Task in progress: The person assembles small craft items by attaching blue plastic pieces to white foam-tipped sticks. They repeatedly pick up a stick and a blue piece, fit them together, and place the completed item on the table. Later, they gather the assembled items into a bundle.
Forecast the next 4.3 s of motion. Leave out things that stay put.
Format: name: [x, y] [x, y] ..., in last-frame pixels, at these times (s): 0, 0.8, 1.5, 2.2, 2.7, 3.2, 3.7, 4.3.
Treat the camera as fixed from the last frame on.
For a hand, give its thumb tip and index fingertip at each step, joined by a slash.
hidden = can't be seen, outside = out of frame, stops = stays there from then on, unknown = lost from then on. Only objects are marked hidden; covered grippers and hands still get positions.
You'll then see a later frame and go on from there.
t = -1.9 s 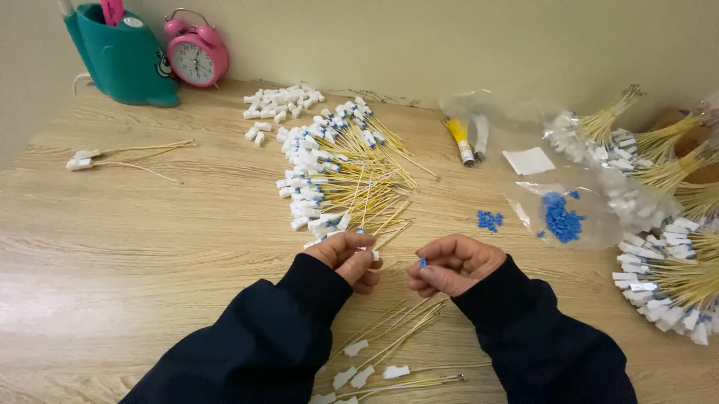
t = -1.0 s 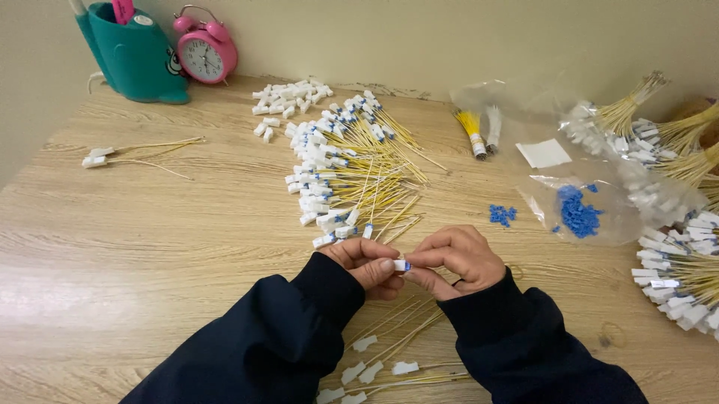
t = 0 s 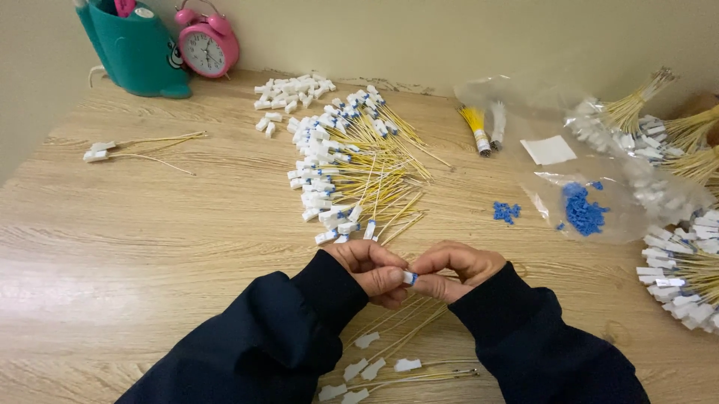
white-tipped yellow wire stick: [408, 277] [421, 291] [349, 238] [353, 238] stops
white-tipped yellow wire stick: [367, 339] [367, 339] [367, 339] [413, 277] [362, 259] [372, 250] [398, 265] [405, 271]
small blue plastic piece: [415, 278] [420, 293] hidden hidden hidden hidden hidden hidden
small blue plastic piece: hidden hidden hidden hidden hidden [507, 217] [457, 248] hidden
left hand: [405, 274]/[403, 266] [418, 296]/[414, 283] [378, 239]/[376, 217] [394, 264]/[396, 252] [382, 262]/[387, 254] [372, 256]/[390, 244] [401, 262]/[404, 258] [411, 269]/[409, 270]
right hand: [414, 288]/[412, 267] [421, 288]/[424, 275] [390, 320]/[394, 311] [436, 274]/[438, 272] [525, 227]/[527, 222] [505, 221]/[511, 215] [463, 246]/[458, 246] [407, 270]/[403, 260]

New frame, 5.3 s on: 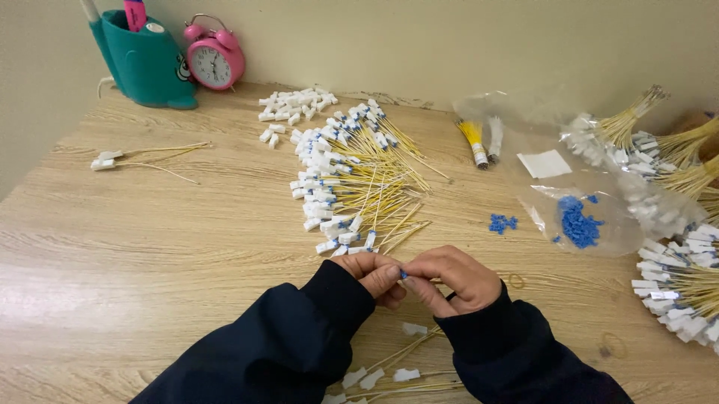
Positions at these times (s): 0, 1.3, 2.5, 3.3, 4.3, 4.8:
white-tipped yellow wire stick: [400, 277] [392, 272] [402, 277] [403, 279] [373, 251] hidden
white-tipped yellow wire stick: [416, 329] [416, 329] [416, 329] [416, 329] [416, 329] [408, 300]
left hand: [400, 268]/[404, 271] [393, 270]/[404, 256] [396, 266]/[403, 269] [397, 267]/[403, 273] [386, 256]/[378, 233] [407, 317]/[406, 282]
right hand: [404, 278]/[401, 267] [410, 271]/[407, 261] [409, 274]/[407, 269] [409, 284]/[405, 270] [420, 324]/[425, 312] [407, 312]/[414, 306]

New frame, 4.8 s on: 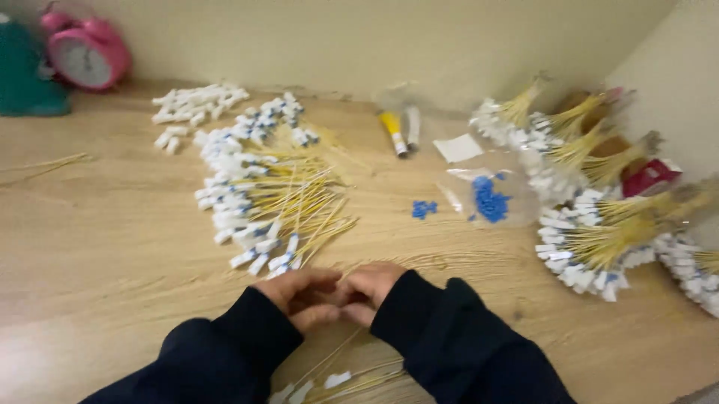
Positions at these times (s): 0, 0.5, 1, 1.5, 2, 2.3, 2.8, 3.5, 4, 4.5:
white-tipped yellow wire stick: [337, 297] [333, 288] [333, 290] [323, 285] [319, 288] [317, 280] stops
small blue plastic piece: hidden hidden hidden [365, 256] [344, 263] [328, 269] [324, 266] [327, 266] [323, 270] [325, 276]
left hand: [338, 314]/[336, 278] [324, 288]/[330, 279] [328, 289]/[333, 283] [333, 281]/[332, 267] [335, 277]/[336, 276] [328, 265]/[332, 268] [322, 261]/[326, 266] [324, 264]/[330, 267] [324, 266]/[330, 267] [328, 272]/[330, 271]
right hand: [336, 310]/[343, 303] [440, 217]/[446, 212] [437, 205]/[441, 206] [364, 254]/[363, 252] [329, 276]/[326, 269] [337, 274]/[335, 263] [329, 269]/[322, 259] [330, 269]/[328, 261] [327, 268]/[324, 261] [324, 274]/[320, 264]

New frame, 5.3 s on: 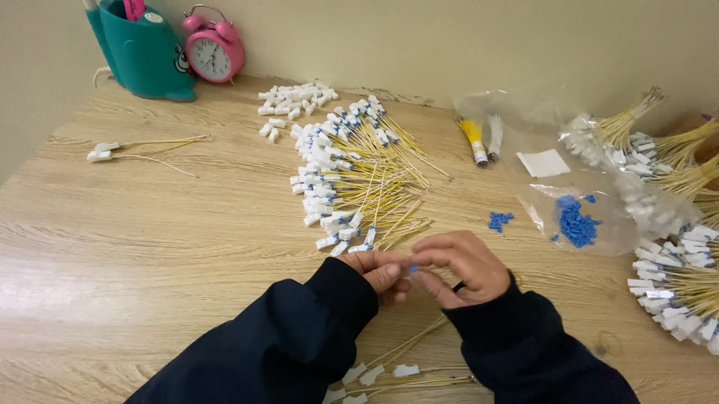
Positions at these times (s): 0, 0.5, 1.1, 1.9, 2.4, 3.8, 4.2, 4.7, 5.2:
white-tipped yellow wire stick: [401, 270] [403, 264] [405, 265] [403, 268] [404, 272] [365, 276] hidden hidden hidden
white-tipped yellow wire stick: [354, 373] [354, 373] [354, 373] [354, 373] [354, 373] [357, 352] [391, 292] [384, 267] [385, 265]
small blue plastic piece: [412, 268] [415, 267] [414, 268] [409, 271] [411, 277] [369, 270] hidden hidden hidden
left hand: [400, 269]/[406, 264] [393, 262]/[397, 250] [394, 261]/[397, 254] [394, 261]/[393, 256] [396, 264]/[397, 258] [367, 242]/[352, 208] [393, 280]/[397, 276] [380, 267]/[389, 258] [377, 266]/[389, 256]
right hand: [412, 266]/[411, 259] [414, 260]/[412, 260] [412, 263]/[409, 259] [407, 271]/[406, 263] [411, 277]/[412, 264] [402, 332]/[410, 324] [427, 294]/[433, 286] [523, 218]/[521, 211] [505, 217]/[508, 211]

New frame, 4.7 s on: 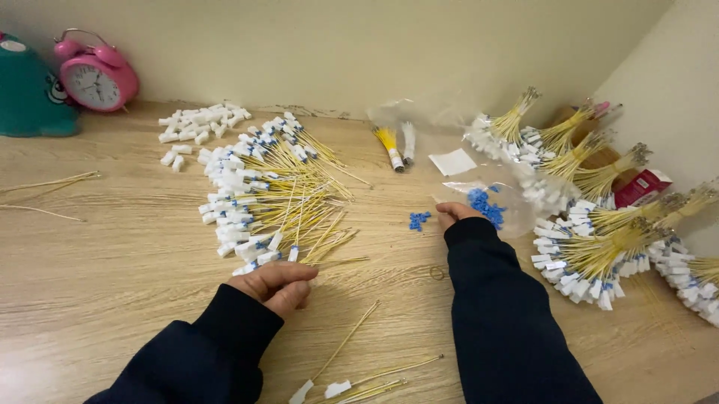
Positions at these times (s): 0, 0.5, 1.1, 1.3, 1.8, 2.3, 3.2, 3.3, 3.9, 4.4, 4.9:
small blue plastic piece: hidden hidden hidden [431, 215] [363, 256] [330, 279] [322, 287] [323, 289] [326, 277] stops
left hand: [304, 286]/[313, 274] [303, 284]/[314, 273] [308, 284]/[317, 274] [310, 284]/[317, 273] [319, 289]/[320, 270] [327, 283]/[323, 268] [327, 286]/[326, 286] [326, 288]/[326, 284] [313, 275]/[317, 256] [313, 278]/[318, 266] [315, 280]/[321, 269]
right hand: [442, 214]/[440, 207] [427, 215]/[430, 209] [432, 210]/[430, 208] [434, 213]/[430, 206] [365, 248]/[361, 243] [330, 273]/[338, 266] [307, 289]/[304, 275] [309, 287]/[302, 276] [326, 277]/[323, 268] [326, 276]/[325, 270] [323, 279]/[319, 273]

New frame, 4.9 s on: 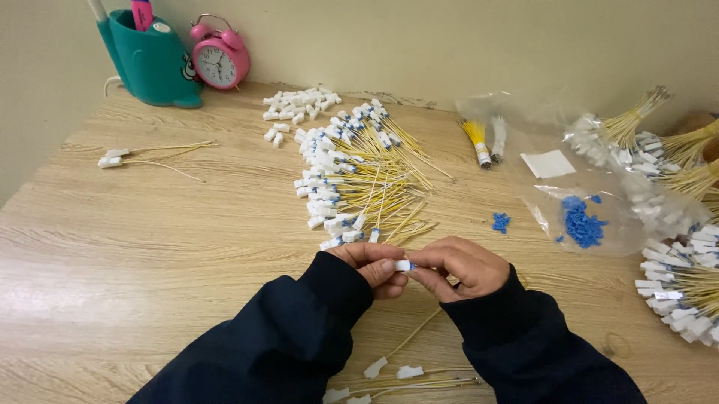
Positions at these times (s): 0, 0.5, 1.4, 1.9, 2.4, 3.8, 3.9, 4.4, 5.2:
white-tipped yellow wire stick: [402, 265] [402, 272] [410, 281] [366, 250] hidden hidden hidden hidden hidden
white-tipped yellow wire stick: [375, 367] [375, 367] [375, 367] [372, 342] [389, 272] [392, 270] [392, 270] [402, 275] [401, 280]
small blue plastic piece: [411, 266] [411, 275] [416, 282] hidden hidden hidden hidden hidden hidden
small blue plastic piece: hidden hidden hidden hidden hidden [504, 233] [493, 235] [411, 269] [406, 277]
left hand: [393, 264]/[399, 254] [394, 270]/[398, 261] [405, 284]/[405, 273] [390, 264]/[391, 240] [387, 270]/[391, 265] [388, 268]/[395, 261] [390, 272]/[398, 263] [407, 272]/[407, 269] [401, 273]/[401, 274]
right hand: [408, 264]/[406, 256] [411, 272]/[410, 262] [417, 282]/[420, 274] [405, 331]/[412, 319] [499, 220]/[493, 214] [507, 237]/[515, 237] [496, 233]/[501, 237] [412, 274]/[405, 256] [405, 278]/[401, 265]

